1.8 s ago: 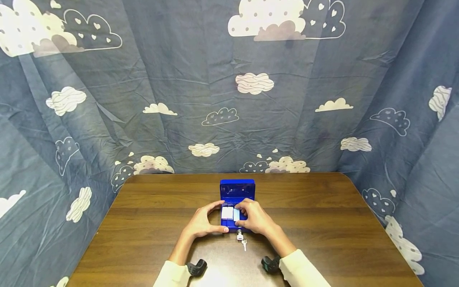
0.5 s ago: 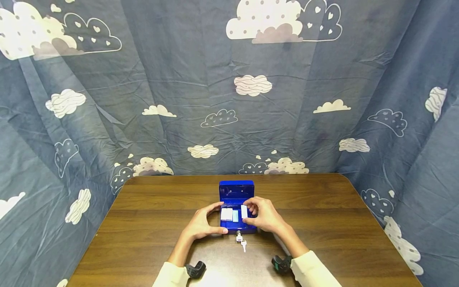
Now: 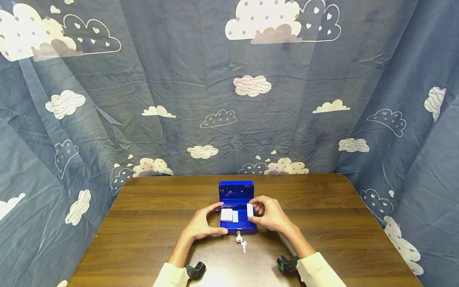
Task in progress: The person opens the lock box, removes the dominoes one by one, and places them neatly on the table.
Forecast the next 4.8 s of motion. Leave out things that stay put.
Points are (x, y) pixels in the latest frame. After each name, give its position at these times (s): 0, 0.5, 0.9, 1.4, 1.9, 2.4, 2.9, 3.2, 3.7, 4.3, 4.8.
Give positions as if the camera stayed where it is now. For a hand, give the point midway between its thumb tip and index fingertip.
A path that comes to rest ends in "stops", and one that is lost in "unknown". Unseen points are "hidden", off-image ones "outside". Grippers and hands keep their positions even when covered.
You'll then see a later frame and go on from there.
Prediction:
light blue domino: (250, 210) (257, 209) (260, 211) (262, 214) (262, 215) (263, 216) (263, 217) (263, 217) (262, 216) hidden hidden
right hand: (255, 211) (262, 210) (266, 212) (268, 215) (268, 216) (268, 217) (268, 217) (268, 217) (266, 213) (259, 209) (251, 207)

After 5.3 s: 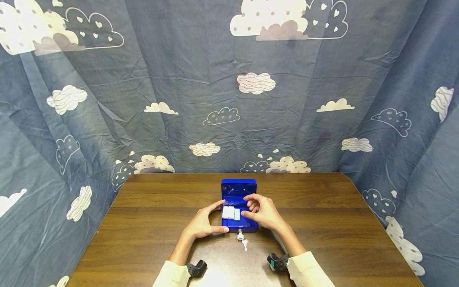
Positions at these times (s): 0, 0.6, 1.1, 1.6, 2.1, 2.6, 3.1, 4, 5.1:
light blue domino: (237, 214) (237, 214) (237, 214) (237, 214) (237, 214) (237, 214) (238, 214) (241, 214) (252, 211)
right hand: (249, 207) (245, 210) (243, 213) (242, 214) (242, 215) (243, 215) (244, 216) (246, 214) (257, 211)

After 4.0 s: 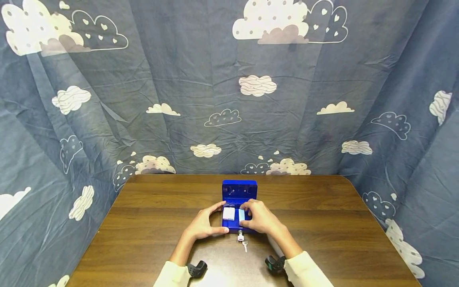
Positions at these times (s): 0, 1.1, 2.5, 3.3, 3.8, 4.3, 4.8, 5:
light blue domino: (242, 215) (252, 212) (265, 212) (269, 215) (271, 215) stops
right hand: (247, 215) (257, 212) (270, 214) (274, 216) stops

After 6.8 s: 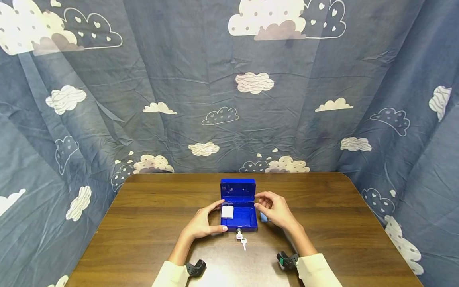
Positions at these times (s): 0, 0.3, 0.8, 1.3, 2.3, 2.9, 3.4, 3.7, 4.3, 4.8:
right hand: (262, 201) (258, 201) (250, 203) (245, 205) (237, 211) stops

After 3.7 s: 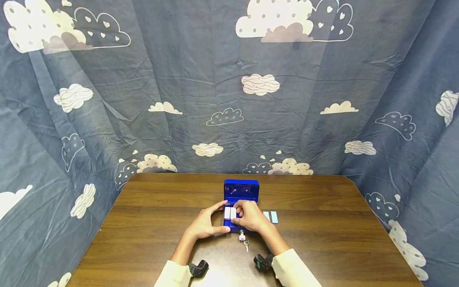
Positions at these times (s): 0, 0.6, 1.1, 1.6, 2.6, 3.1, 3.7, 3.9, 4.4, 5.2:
pale pink domino: (233, 213) (233, 212) (234, 213) (239, 211) (254, 209) (263, 209) (272, 210) (274, 210) (279, 212) (282, 215)
right hand: (240, 214) (240, 213) (241, 214) (246, 213) (260, 209) (270, 210) (278, 210) (280, 211) (285, 212) (288, 215)

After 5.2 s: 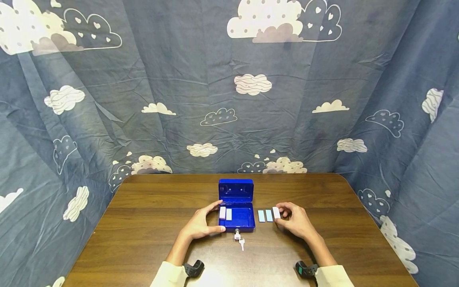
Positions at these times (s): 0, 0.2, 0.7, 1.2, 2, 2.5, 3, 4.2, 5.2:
right hand: (282, 213) (282, 213) (283, 215) (283, 215) (284, 213) (282, 210) (273, 205) (248, 207) (236, 211)

